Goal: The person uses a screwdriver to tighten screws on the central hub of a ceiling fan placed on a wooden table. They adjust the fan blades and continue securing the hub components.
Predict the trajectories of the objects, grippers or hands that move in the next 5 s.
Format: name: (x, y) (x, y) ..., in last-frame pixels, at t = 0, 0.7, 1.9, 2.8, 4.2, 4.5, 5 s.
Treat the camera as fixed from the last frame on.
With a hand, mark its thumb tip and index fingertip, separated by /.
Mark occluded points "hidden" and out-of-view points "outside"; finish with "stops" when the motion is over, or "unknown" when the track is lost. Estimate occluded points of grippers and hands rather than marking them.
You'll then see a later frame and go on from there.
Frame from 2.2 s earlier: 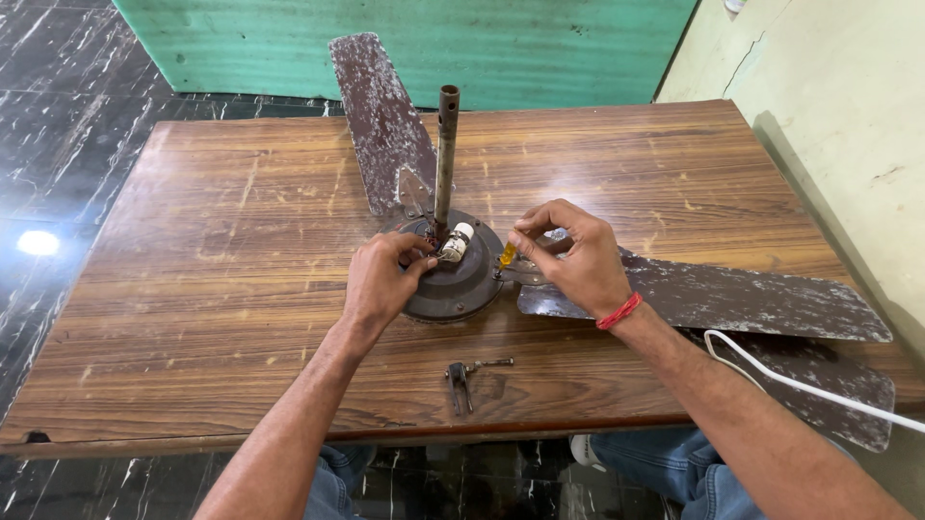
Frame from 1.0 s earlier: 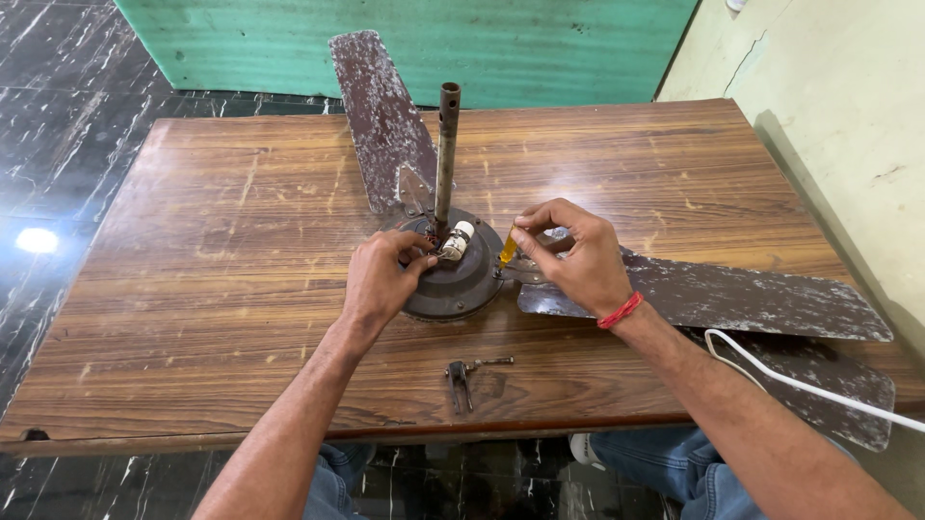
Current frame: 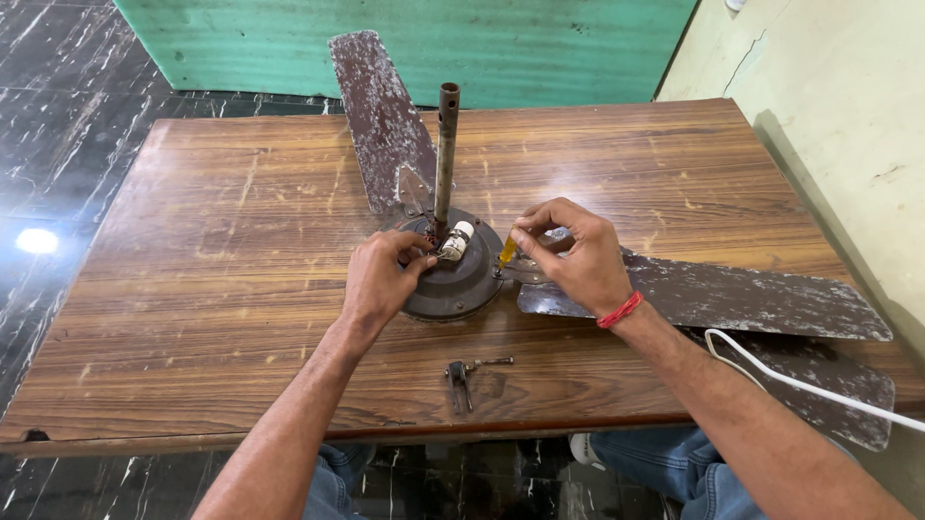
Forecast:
yellow screwdriver: (507, 253) (508, 251) (507, 252) (507, 252) (503, 259) (503, 260) (492, 281)
left hand: (432, 260)/(427, 246) (430, 261)/(427, 247) (430, 262)/(426, 247) (431, 261)/(426, 245) (448, 277)/(424, 218) (447, 245)/(423, 212) (439, 243)/(433, 213)
right hand: (519, 235)/(521, 231) (519, 237)/(521, 233) (520, 237)/(522, 232) (520, 237)/(519, 229) (504, 250)/(507, 233) (504, 251)/(507, 236) (495, 269)/(497, 247)

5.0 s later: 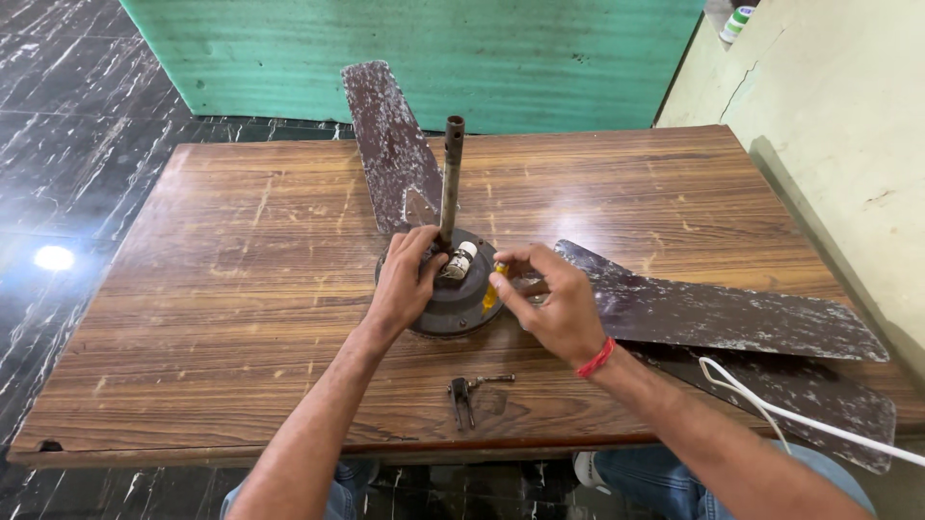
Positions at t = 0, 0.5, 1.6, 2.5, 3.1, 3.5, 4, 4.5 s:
yellow screwdriver: (493, 293) (473, 353) (513, 381) (523, 320) hidden hidden hidden hidden
brown paint-flecked fan blade: (744, 376) (744, 376) (744, 376) (744, 376) (668, 323) (661, 324) (673, 329) (661, 352)
left hand: (443, 258)/(438, 229) (456, 252)/(441, 240) (461, 267)/(443, 255) (453, 269)/(426, 262) (434, 258)/(409, 246) (447, 271)/(407, 254) (490, 338)/(407, 254) (489, 328)/(426, 239)
right hand: (496, 281)/(497, 261) (470, 340)/(467, 323) (488, 344)/(495, 332) (506, 320)/(508, 319) (544, 269)/(540, 261) (521, 260)/(545, 232) (529, 268)/(546, 247) (524, 307)/(535, 277)

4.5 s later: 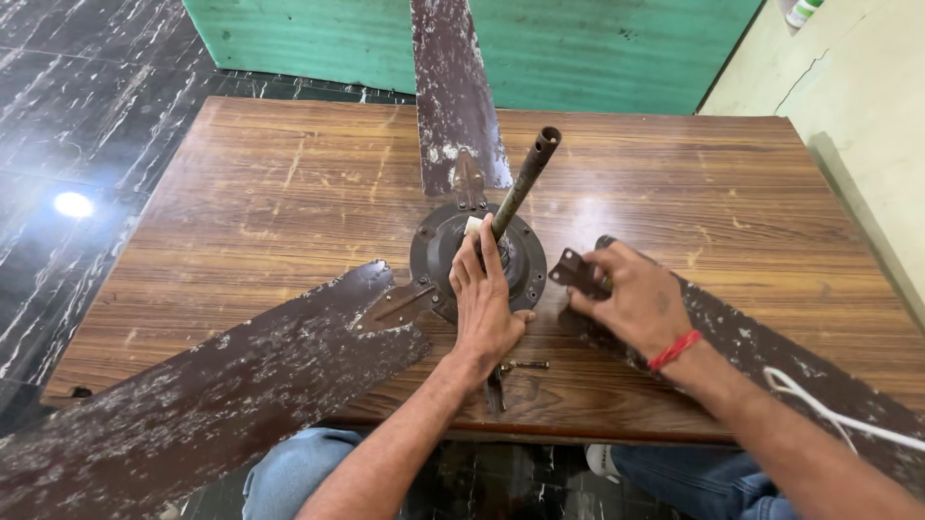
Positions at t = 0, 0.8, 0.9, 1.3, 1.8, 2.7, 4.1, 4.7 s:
brown paint-flecked fan blade: (766, 367) (788, 274) (775, 250) (703, 182) (686, 188) (693, 230) outside outside
right hand: (573, 297)/(587, 265) (557, 312)/(560, 280) (559, 310)/(562, 277) (556, 307)/(560, 275) (550, 311)/(555, 273) (549, 306)/(558, 272) (551, 315)/(560, 283) (554, 306)/(564, 276)

